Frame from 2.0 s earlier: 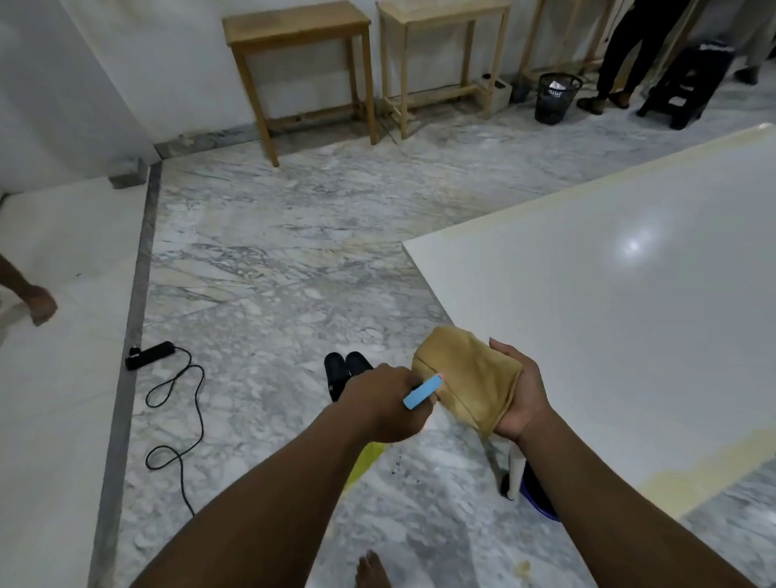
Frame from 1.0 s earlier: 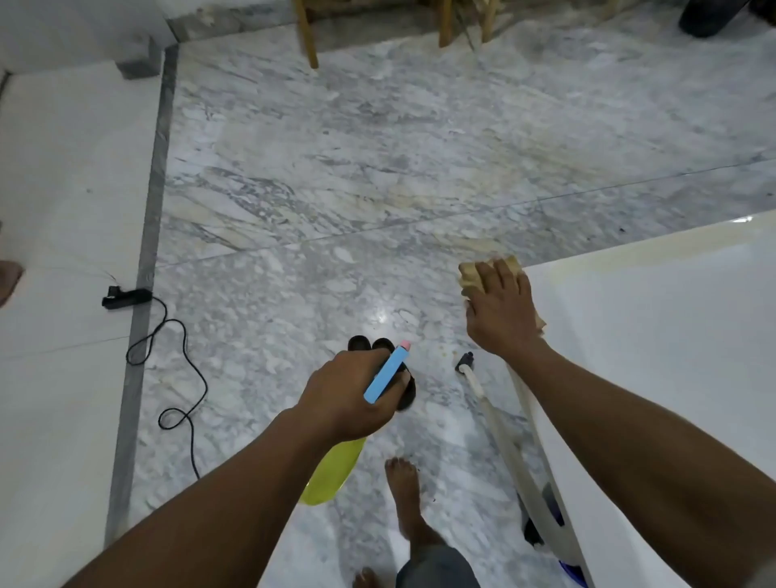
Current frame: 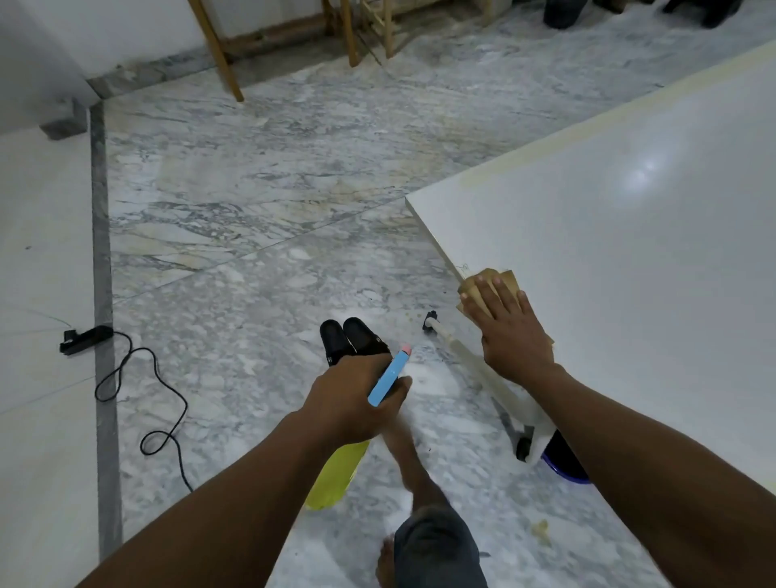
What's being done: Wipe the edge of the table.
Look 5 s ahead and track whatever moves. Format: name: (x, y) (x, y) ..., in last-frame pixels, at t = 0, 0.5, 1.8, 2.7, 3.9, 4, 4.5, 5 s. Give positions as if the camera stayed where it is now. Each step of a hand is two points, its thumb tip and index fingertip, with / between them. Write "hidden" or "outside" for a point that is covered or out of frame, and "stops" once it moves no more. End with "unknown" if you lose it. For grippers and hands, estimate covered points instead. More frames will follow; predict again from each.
yellow spray bottle with blue nozzle: (346, 456) outside outside outside outside outside outside outside
tan cleaning cloth: (500, 306) (584, 420) outside outside (721, 548) (693, 538) (707, 525) outside
left hand: (406, 376)/(385, 389) (484, 522)/(457, 543) outside outside outside outside outside outside
right hand: (492, 334)/(469, 295) (578, 459)/(548, 405) outside outside/(775, 467) outside/(666, 566) outside/(656, 571) (748, 583)/(680, 572) outside/(759, 532)

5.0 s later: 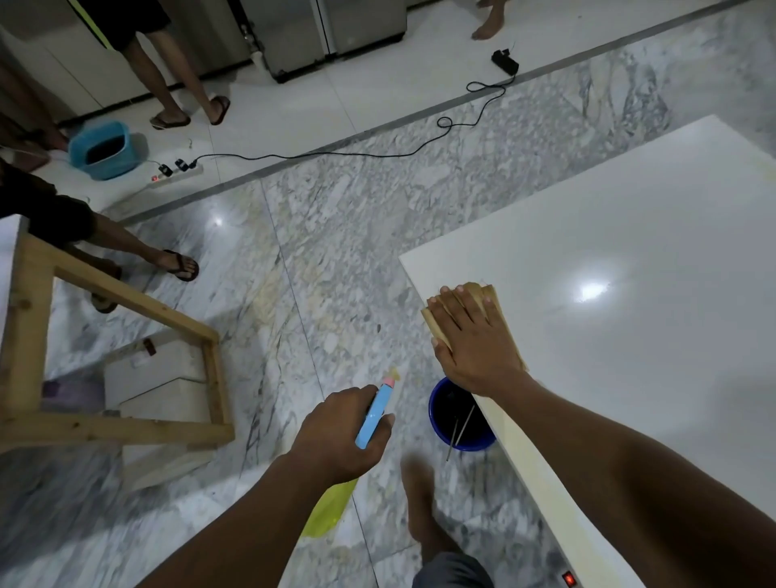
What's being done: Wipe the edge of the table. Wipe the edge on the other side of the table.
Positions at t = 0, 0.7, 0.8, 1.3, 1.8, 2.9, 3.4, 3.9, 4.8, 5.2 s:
yellow spray bottle with blue nozzle: (339, 490) outside outside outside outside hidden hidden hidden hidden outside
tan cleaning cloth: (470, 325) (548, 470) (563, 491) outside outside outside hidden hidden hidden outside
left hand: (392, 414)/(372, 421) outside outside outside outside unknown
right hand: (440, 338)/(439, 302) (513, 485)/(509, 434) (527, 510)/(523, 454) outside outside outside unknown

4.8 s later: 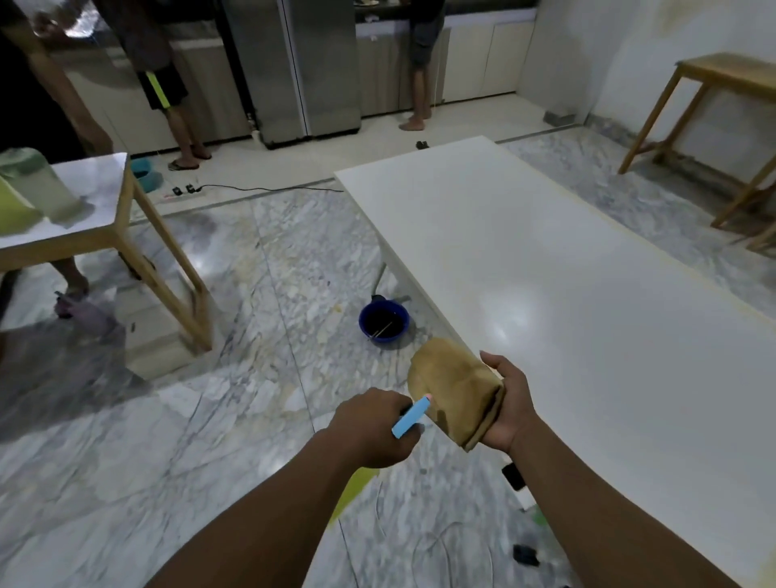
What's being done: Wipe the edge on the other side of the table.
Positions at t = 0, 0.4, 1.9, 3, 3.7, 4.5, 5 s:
yellow spray bottle with blue nozzle: (361, 474) (330, 349) (282, 206) (343, 299) (379, 425) outside outside
tan cleaning cloth: (455, 389) (416, 305) (348, 180) (418, 265) (493, 359) (665, 567) outside
left hand: (421, 421)/(402, 428) (367, 312)/(353, 314) (305, 188)/(297, 192) (372, 272)/(362, 272) (420, 382)/(405, 385) outside outside
right hand: (479, 357)/(446, 370) (427, 285)/(411, 297) (345, 194)/(335, 180) (415, 285)/(400, 263) (495, 384)/(470, 353) outside/(626, 554) outside

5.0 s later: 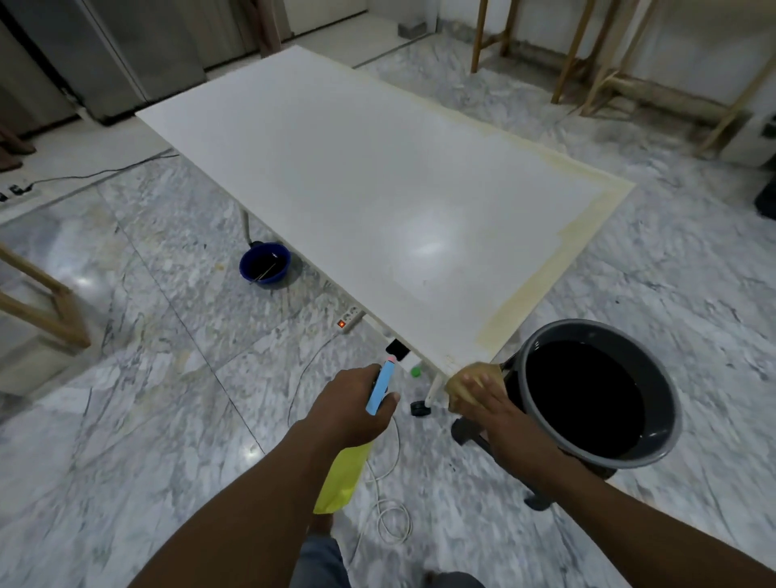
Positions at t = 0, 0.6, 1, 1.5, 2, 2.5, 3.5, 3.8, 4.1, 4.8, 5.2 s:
yellow spray bottle with blue nozzle: (348, 458) (352, 298) (370, 247) (449, 203) (521, 161) (518, 172) (382, 270) (328, 313) (335, 314) (496, 212) (522, 179)
tan cleaning cloth: (477, 388) (469, 266) (470, 238) (567, 212) (616, 176) (614, 185) (497, 314) (458, 362) (429, 363) (587, 232) (615, 182)
left hand: (395, 390)/(377, 395) (419, 279)/(406, 272) (432, 242)/(423, 244) (509, 187)/(493, 183) (573, 139)/(558, 139) (568, 152)/(555, 155) (444, 254)/(435, 251) (392, 298)/(383, 294) (399, 301)/(390, 297) (557, 200)/(544, 195) (571, 162)/(561, 159)
right hand: (492, 430)/(454, 395) (513, 249)/(475, 245) (502, 217)/(472, 221) (575, 193)/(572, 200) (589, 173)/(610, 181) (596, 181)/(616, 171) (472, 309)/(503, 299) (434, 364)/(459, 351) (447, 357)/(439, 356) (616, 208)/(593, 219) (622, 171)/(637, 169)

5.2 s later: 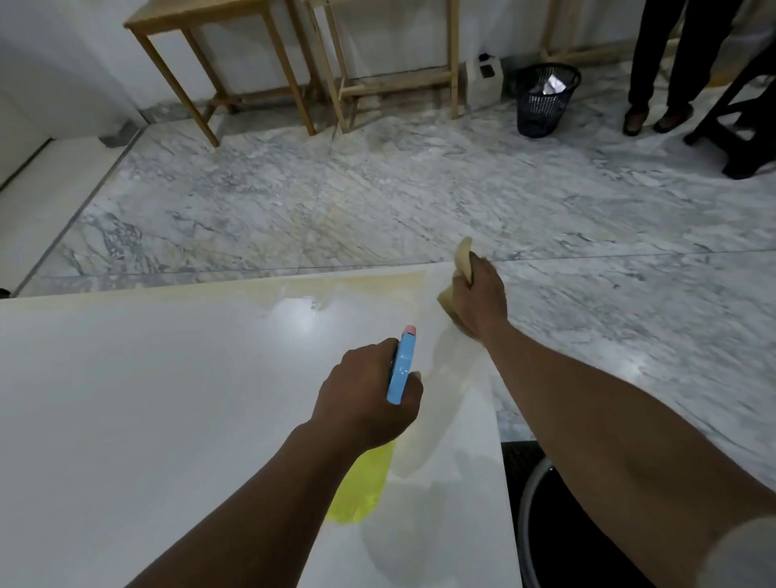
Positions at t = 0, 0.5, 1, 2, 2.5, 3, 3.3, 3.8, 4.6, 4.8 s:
yellow spray bottle with blue nozzle: (370, 458) (360, 449) outside outside outside outside outside outside outside outside
tan cleaning cloth: (458, 285) (455, 294) (474, 458) outside outside (438, 312) (461, 344) outside outside outside
left hand: (414, 368)/(398, 374) (396, 365)/(384, 374) (407, 510)/(389, 520) outside outside (366, 524)/(351, 525) (342, 532)/(332, 542) outside outside outside
right hand: (458, 274)/(468, 254) (453, 296)/(459, 267) (473, 468)/(483, 423) outside outside (447, 334)/(440, 305) (447, 376)/(447, 339) outside/(468, 586) outside outside

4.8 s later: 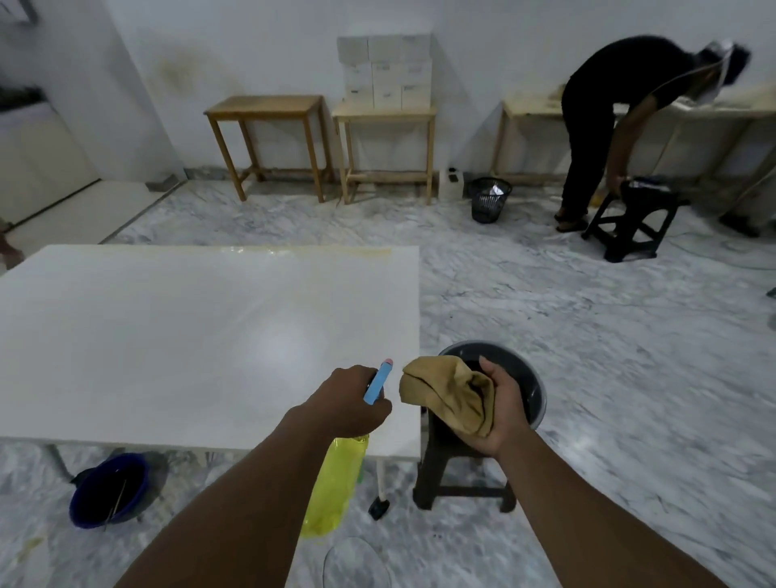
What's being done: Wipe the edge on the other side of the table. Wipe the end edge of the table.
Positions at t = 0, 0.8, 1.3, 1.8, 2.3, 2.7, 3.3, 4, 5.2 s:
yellow spray bottle with blue nozzle: (346, 451) (483, 322) (483, 270) (520, 237) (497, 222) (442, 194) (377, 177) (273, 174) (117, 205)
tan cleaning cloth: (449, 393) (550, 264) (548, 218) (550, 196) (511, 178) (449, 150) (361, 143) (249, 153) (88, 200)
left hand: (383, 398)/(373, 401) (508, 280)/(498, 284) (503, 235)/(495, 239) (525, 211)/(521, 212) (495, 198)/(491, 200) (437, 172)/(434, 174) (370, 160)/(367, 164) (261, 163)/(261, 159) (99, 194)/(97, 198)
right hand: (474, 361)/(441, 371) (555, 248)/(552, 255) (557, 187)/(539, 208) (564, 171)/(544, 184) (513, 165)/(503, 171) (450, 135)/(442, 144) (355, 128)/(351, 139) (239, 142)/(240, 149) (61, 188)/(75, 200)

